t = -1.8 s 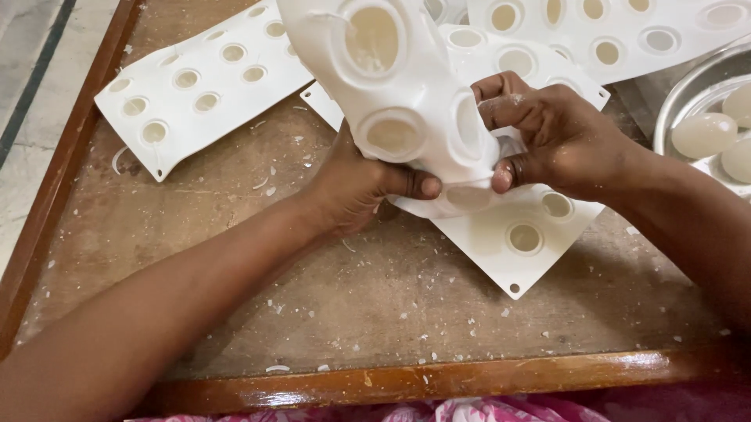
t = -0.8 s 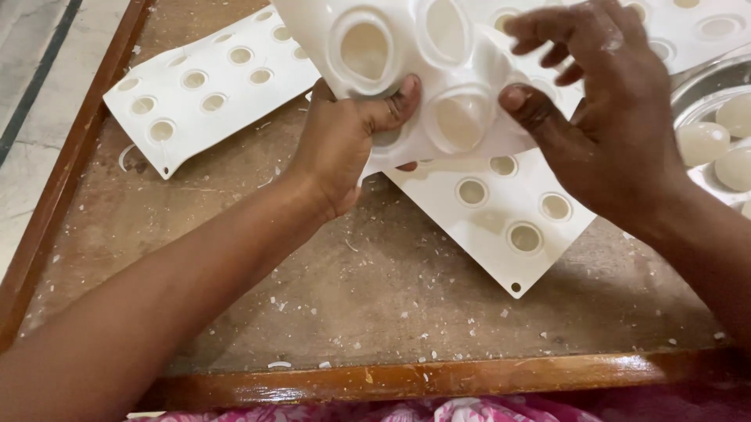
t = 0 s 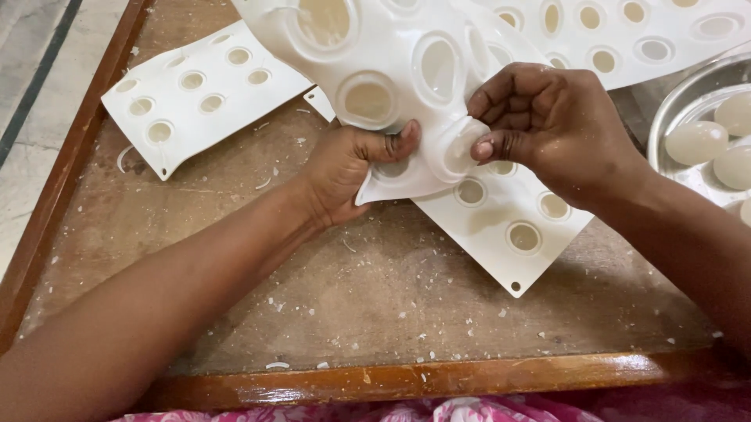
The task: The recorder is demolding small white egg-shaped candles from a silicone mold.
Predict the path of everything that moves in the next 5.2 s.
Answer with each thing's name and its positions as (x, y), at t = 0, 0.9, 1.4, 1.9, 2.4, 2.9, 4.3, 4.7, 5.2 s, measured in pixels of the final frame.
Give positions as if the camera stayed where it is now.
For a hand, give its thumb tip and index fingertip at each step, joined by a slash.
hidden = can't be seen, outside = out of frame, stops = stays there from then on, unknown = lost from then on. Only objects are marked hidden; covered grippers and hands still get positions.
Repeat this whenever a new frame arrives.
white silicone egg mold: (405, 76) (411, 73) (433, 85) (441, 99) (425, 118) (446, 150) (461, 185) (463, 180) (472, 184)
white egg-shaped candle: (465, 148) (540, 116) (671, 171) (735, 197) (743, 214) stops
white egg-shaped candle: (323, 19) hidden hidden hidden hidden (398, 70) (420, 133) (446, 145) (435, 143)
white egg-shaped candle: (368, 101) (368, 66) (378, 64) (377, 68) (362, 88) (403, 156) (421, 201) (424, 209) (426, 216)
white egg-shaped candle: (391, 165) (391, 145) (402, 149) (393, 153) (383, 173) (402, 222) (424, 256) (419, 251) (423, 261)
left hand: (420, 136)/(430, 116) (410, 114)/(425, 93) (385, 104)/(437, 81) (369, 59)/(428, 51) (377, 96)/(417, 87) (415, 190)/(424, 135) (406, 147)/(398, 139) (406, 158)/(412, 141) (399, 157)/(405, 160)
right hand: (475, 145)/(470, 115) (507, 138)/(525, 75) unknown

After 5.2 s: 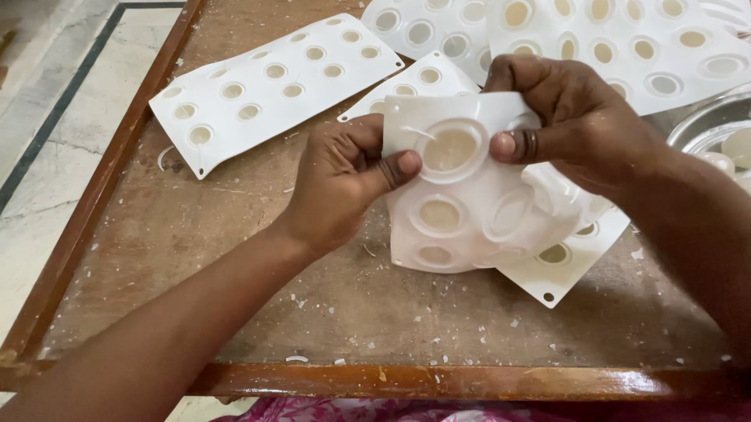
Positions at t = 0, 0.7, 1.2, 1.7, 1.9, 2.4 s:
white silicone egg mold: (481, 188) (500, 198) (487, 209) (497, 228) (505, 228) (523, 206)
white egg-shaped candle: (449, 150) (451, 165) (459, 183) (466, 220) (468, 219) (472, 189)
white egg-shaped candle: (439, 215) (447, 219) (448, 242) (463, 286) (467, 283) (469, 242)
white egg-shaped candle: (434, 254) (447, 271) (442, 273) (455, 313) (463, 316) (469, 284)
left hand: (418, 161)/(422, 164) (437, 170)/(419, 154) (415, 170)/(403, 151) (431, 202)/(434, 163) (430, 200)/(437, 165) (431, 175)/(422, 160)
right hand: (500, 145)/(509, 136) (485, 158)/(499, 144) (493, 166)/(517, 157) (484, 193)/(509, 177) (497, 192)/(500, 174) (519, 156)/(491, 168)

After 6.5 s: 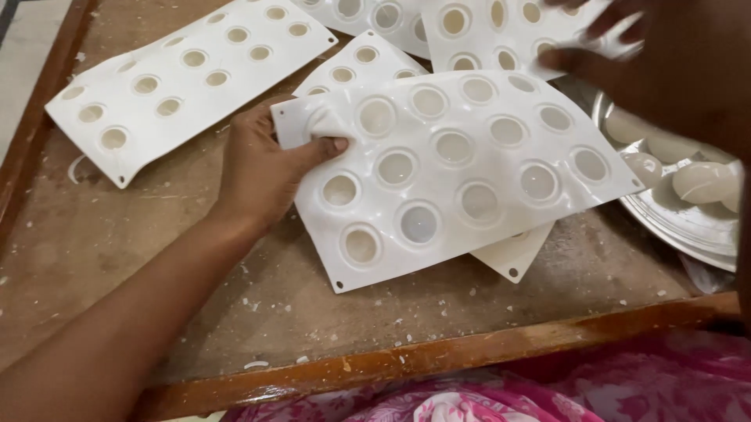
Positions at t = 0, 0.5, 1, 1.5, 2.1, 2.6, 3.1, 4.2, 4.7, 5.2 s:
white silicone egg mold: (452, 164) (445, 173) (478, 157) (469, 159) (428, 152) (422, 128) (424, 135) (427, 153) (430, 172) (426, 143)
white egg-shaped candle: (339, 190) (336, 187) (357, 166) (351, 149) (350, 125) (351, 118) (352, 127) (391, 154) (413, 209) (369, 120)
white egg-shaped candle: (360, 245) (355, 248) (363, 226) (359, 212) (338, 196) (346, 180) (356, 187) (373, 204) (372, 197) (371, 189)
left hand: (343, 146)/(329, 121) (326, 122)/(296, 102) (351, 162)/(322, 101) (348, 155)/(340, 119) (337, 124)/(315, 89) (332, 124)/(319, 95) (337, 133)/(328, 121) (356, 165)/(347, 150) (346, 198)/(378, 186) (345, 147)/(361, 123)
right hand: (541, 132)/(542, 16) (382, 131)/(387, 89) (417, 89)/(420, 50) (408, 105)/(428, 81) (360, 159)/(394, 96) (364, 127)/(386, 84) (360, 128)/(366, 76) (418, 130)/(384, 104) (441, 164)/(438, 166) (394, 109)/(376, 108)

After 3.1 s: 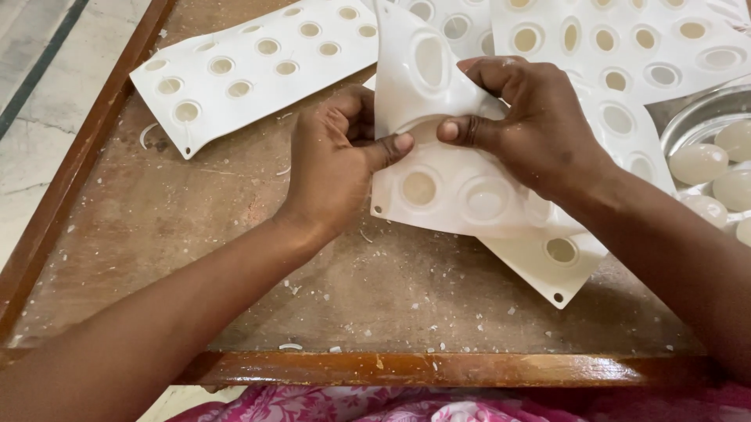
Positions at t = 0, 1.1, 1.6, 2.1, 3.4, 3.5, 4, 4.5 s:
white silicone egg mold: (493, 147) (492, 164) (497, 182) (493, 154) (476, 146) (478, 146) (489, 174) (480, 149)
white egg-shaped candle: (425, 131) (457, 160) (474, 214) (441, 127) (403, 162) (406, 168) (393, 138) (420, 119)
white egg-shaped candle: (419, 188) (432, 205) (432, 199) (433, 192) (403, 217) (405, 223) (391, 212) (408, 187)
left hand: (410, 136)/(403, 123) (423, 167)/(416, 152) (409, 196)/(445, 188) (417, 149)/(431, 129) (386, 109)/(414, 118) (393, 115)/(420, 117) (366, 93)/(395, 100) (366, 85)/(393, 105)
right hand: (433, 133)/(444, 86) (487, 142)/(454, 114) (509, 175)/(504, 176) (468, 119)/(447, 117) (448, 148)/(459, 122) (468, 142)/(471, 130) (437, 155)/(438, 117) (440, 153)/(454, 78)

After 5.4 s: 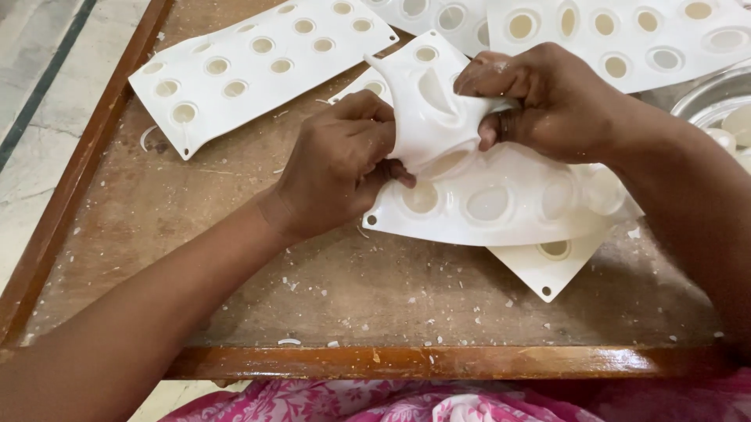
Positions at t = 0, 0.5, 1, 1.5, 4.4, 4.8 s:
white silicone egg mold: (493, 158) (505, 200) (507, 191) (501, 174) (546, 155) (527, 157)
white egg-shaped candle: (446, 163) (461, 227) (461, 224) (454, 175) outside outside
white egg-shaped candle: (419, 196) (423, 244) (433, 249) (432, 215) (413, 206) (404, 213)
left hand: (413, 171)/(404, 151) (415, 212)/(437, 204) (418, 212)/(437, 199) (422, 152)/(444, 152) (439, 161)/(430, 117) (414, 162)/(405, 120)
right hand: (483, 126)/(447, 110) (483, 200)/(464, 198) (478, 200)/(447, 195) (469, 147)/(453, 141) outside unknown

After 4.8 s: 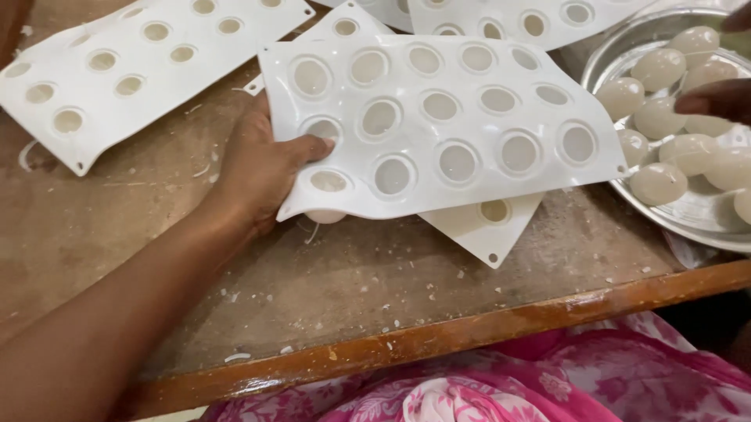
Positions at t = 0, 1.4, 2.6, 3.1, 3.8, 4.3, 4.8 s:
white silicone egg mold: (440, 123) (448, 97) (452, 100) (428, 105) (434, 102) (444, 72) (429, 78)
white egg-shaped candle: (327, 197) (383, 138) (376, 153) (398, 181) (405, 187) (419, 107) (416, 146)
left hand: (327, 142)/(313, 98) (364, 143)/(339, 114) (348, 123)/(339, 115) (363, 161)/(361, 120) (373, 165)/(377, 114) (384, 128)/(383, 102) (340, 148)/(370, 125)

